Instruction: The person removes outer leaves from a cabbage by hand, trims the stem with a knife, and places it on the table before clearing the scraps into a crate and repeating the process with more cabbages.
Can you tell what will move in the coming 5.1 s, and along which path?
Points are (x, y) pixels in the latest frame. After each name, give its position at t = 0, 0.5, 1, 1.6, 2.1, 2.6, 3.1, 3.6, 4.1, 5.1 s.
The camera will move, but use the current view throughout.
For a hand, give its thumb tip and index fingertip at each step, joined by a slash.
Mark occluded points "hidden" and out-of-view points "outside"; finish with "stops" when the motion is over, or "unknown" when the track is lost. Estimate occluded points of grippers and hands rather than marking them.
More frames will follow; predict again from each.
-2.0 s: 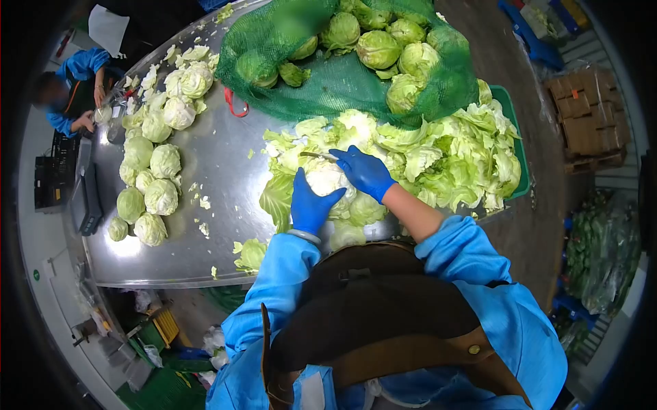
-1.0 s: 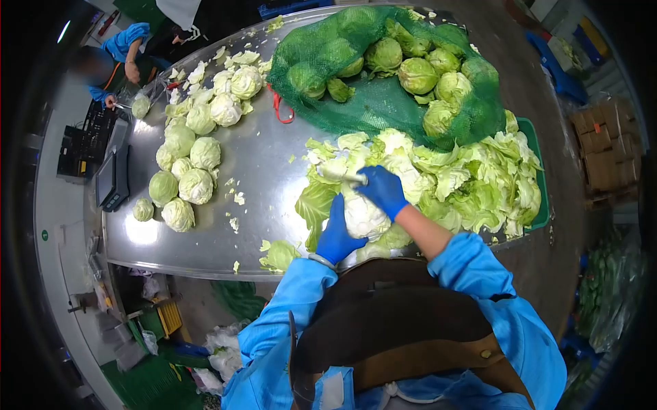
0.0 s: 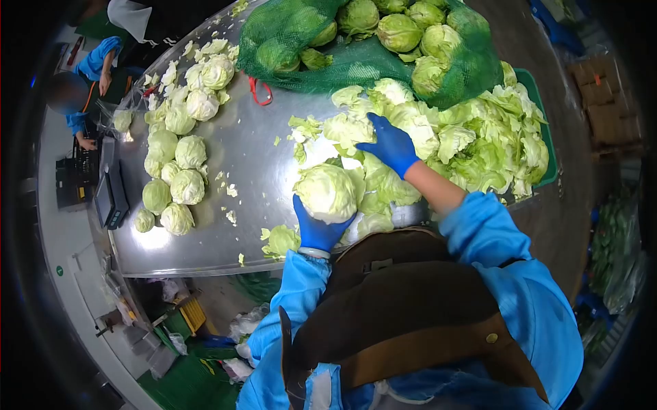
pale peeled cabbage: (326, 193) (349, 175) (362, 179) (353, 190) (348, 180) (350, 168) (356, 166) (340, 187) (343, 167) (345, 174)
curved knife: hidden hidden hidden (382, 140) (365, 146) (364, 154) (360, 140) (375, 141) (349, 154) (345, 149)
left hand: (300, 193)/(330, 178) (347, 198)/(338, 150) (381, 190)/(344, 164) (366, 208)/(329, 177) (358, 197)/(319, 159) (369, 184)/(323, 155) (376, 180)/(331, 153) (345, 209)/(310, 186) (357, 175)/(324, 147) (355, 201)/(324, 160)
right hand: (360, 145)/(369, 117) (364, 180)/(358, 152) (381, 179)/(376, 159) (383, 165)/(390, 154) (359, 173)/(373, 160) (385, 172)/(377, 153) (381, 156)/(372, 141) (380, 155)/(385, 143) (368, 166)/(361, 149) (339, 165)/(343, 146)

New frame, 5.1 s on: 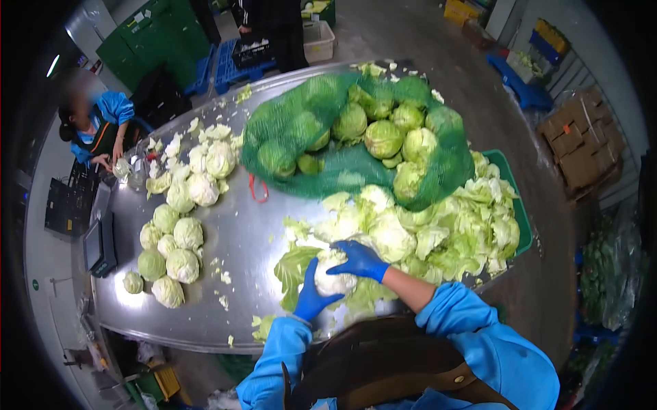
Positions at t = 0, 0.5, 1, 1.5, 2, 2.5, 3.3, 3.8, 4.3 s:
pale peeled cabbage: (334, 274) (331, 282) (323, 284) (297, 291) (335, 294) (321, 286) (336, 284) (336, 284) (333, 278)
curved knife: (334, 251) (333, 248) (323, 246) (357, 243) (349, 255) (361, 231) (332, 267) (353, 245) (331, 249)
left hand: (342, 297)/(315, 260) (338, 306)/(313, 269) (334, 292)/(304, 272) (281, 297)/(279, 277) (326, 296)/(319, 271) (309, 292)/(302, 267) (349, 296)/(325, 267) (347, 299)/(320, 271) (344, 293)/(321, 265)
right hand: (329, 266)/(333, 249) (325, 260)/(336, 254) (333, 257)/(336, 251) (366, 256)/(372, 252) (349, 284)/(352, 270) (366, 263)/(370, 248) (337, 295)/(340, 269) (352, 270)/(351, 262) (334, 275)/(331, 262)

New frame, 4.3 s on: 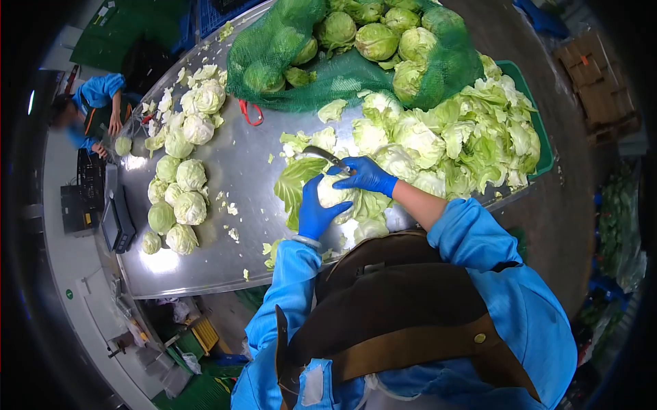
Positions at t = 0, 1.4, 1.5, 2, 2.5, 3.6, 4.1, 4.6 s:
pale peeled cabbage: (335, 190) (305, 194) (303, 190) (316, 197) (315, 196) (324, 167) (332, 182) (321, 200)
curved knife: (328, 158) hidden hidden (324, 175) (355, 145) (328, 166) (341, 127) (375, 129)
left hand: (348, 205)/(320, 176) (286, 203)/(297, 188) (283, 195)/(301, 177) (286, 198)/(308, 180) (336, 207)/(312, 188) (346, 177)/(308, 164) (349, 203)/(312, 174) (337, 203)/(301, 184)
right hand: (334, 185)/(331, 173) (328, 175)/(332, 134) (315, 204)/(309, 162) (323, 188)/(327, 159) (365, 163)/(369, 151) (361, 177)/(341, 157) (341, 150)/(351, 129) (373, 136)/(375, 129)

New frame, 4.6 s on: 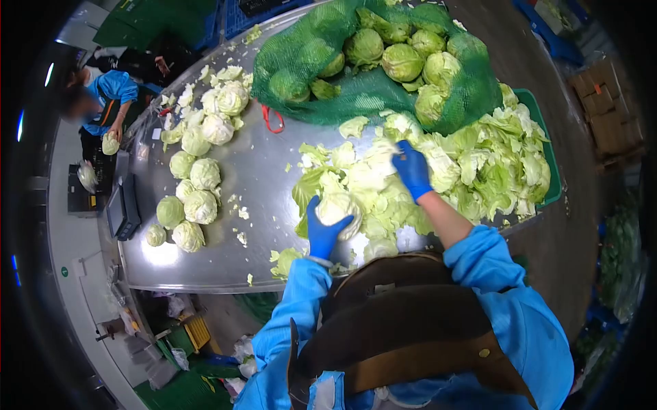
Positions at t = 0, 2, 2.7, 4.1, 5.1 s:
pale peeled cabbage: (338, 214) (234, 244) (215, 245) stops
pile of loose cabbage leaves: (460, 169) (460, 169) (432, 174) (554, 148) (524, 141)
left hand: (351, 218)/(317, 196) (225, 245)/(229, 231) (311, 168)/(291, 153) (523, 133)/(520, 104) (508, 140)/(505, 131)
right hand: (392, 156)/(395, 150) (355, 245)/(343, 229) (354, 258)/(347, 249) (533, 190)/(534, 174) (515, 157)/(514, 157)

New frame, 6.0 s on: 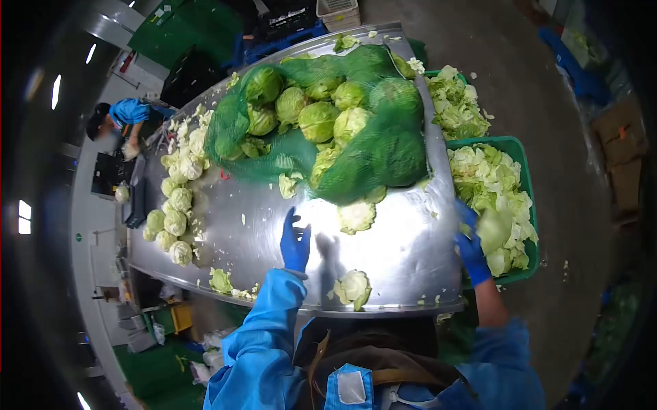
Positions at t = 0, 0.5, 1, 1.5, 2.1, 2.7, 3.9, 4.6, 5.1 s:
curved knife: hidden (282, 214) (282, 214) (286, 203) (280, 186) (271, 201) (254, 245) (268, 237) (275, 235)
green cabbage: (228, 148) (228, 148) (228, 148) (228, 144) (262, 207) (251, 213) (243, 242) (252, 236) (246, 239)
left hand: (312, 228)/(298, 212) (256, 264)/(253, 249) (256, 161)/(253, 144) (229, 131)/(222, 126) (253, 234)/(255, 226) (241, 227)/(234, 208) (246, 259)/(231, 226) (253, 252)/(239, 218) (245, 255)/(235, 221)
right hand: (457, 236)/(462, 212) (294, 228)/(295, 213) (278, 235)/(279, 224) (285, 219)/(285, 210) (279, 204)/(280, 188) (268, 228)/(270, 205) (259, 260)/(260, 253) (271, 246)/(275, 247) (278, 247)/(282, 249)

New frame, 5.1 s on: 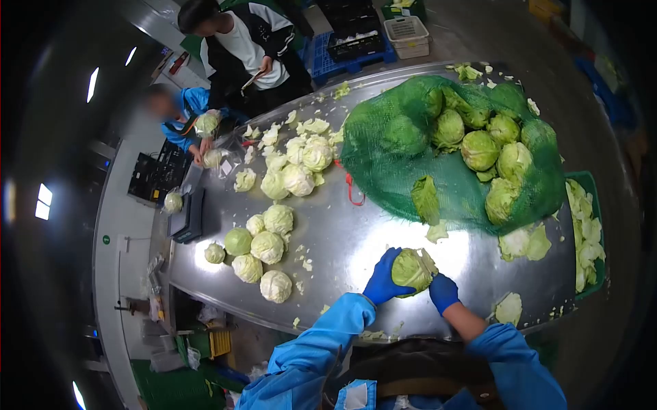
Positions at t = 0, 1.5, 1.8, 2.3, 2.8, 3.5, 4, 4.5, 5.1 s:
curved knife: (426, 265) hidden hidden (449, 251) (453, 247) (458, 241) (435, 256) (450, 245) (446, 254)
green cabbage: (412, 271) (428, 294) (433, 286) (434, 288) (429, 286) (434, 278) (432, 280) (437, 280) (439, 271)
left hand: (413, 289)/(398, 250) (429, 304)/(422, 266) (436, 289)/(418, 263) (437, 296)/(425, 264) (428, 283)/(409, 256) (434, 286)/(418, 258) (432, 281)/(417, 252) (439, 295)/(425, 262) (443, 288)/(428, 249)
right hand: (432, 279)/(432, 280) (466, 262)/(470, 253) (455, 284)/(454, 268) (453, 261)/(459, 248) (436, 278)/(444, 265) (457, 265)/(462, 254) (447, 279)/(449, 260) (455, 258)/(460, 250) (454, 276)/(456, 261)

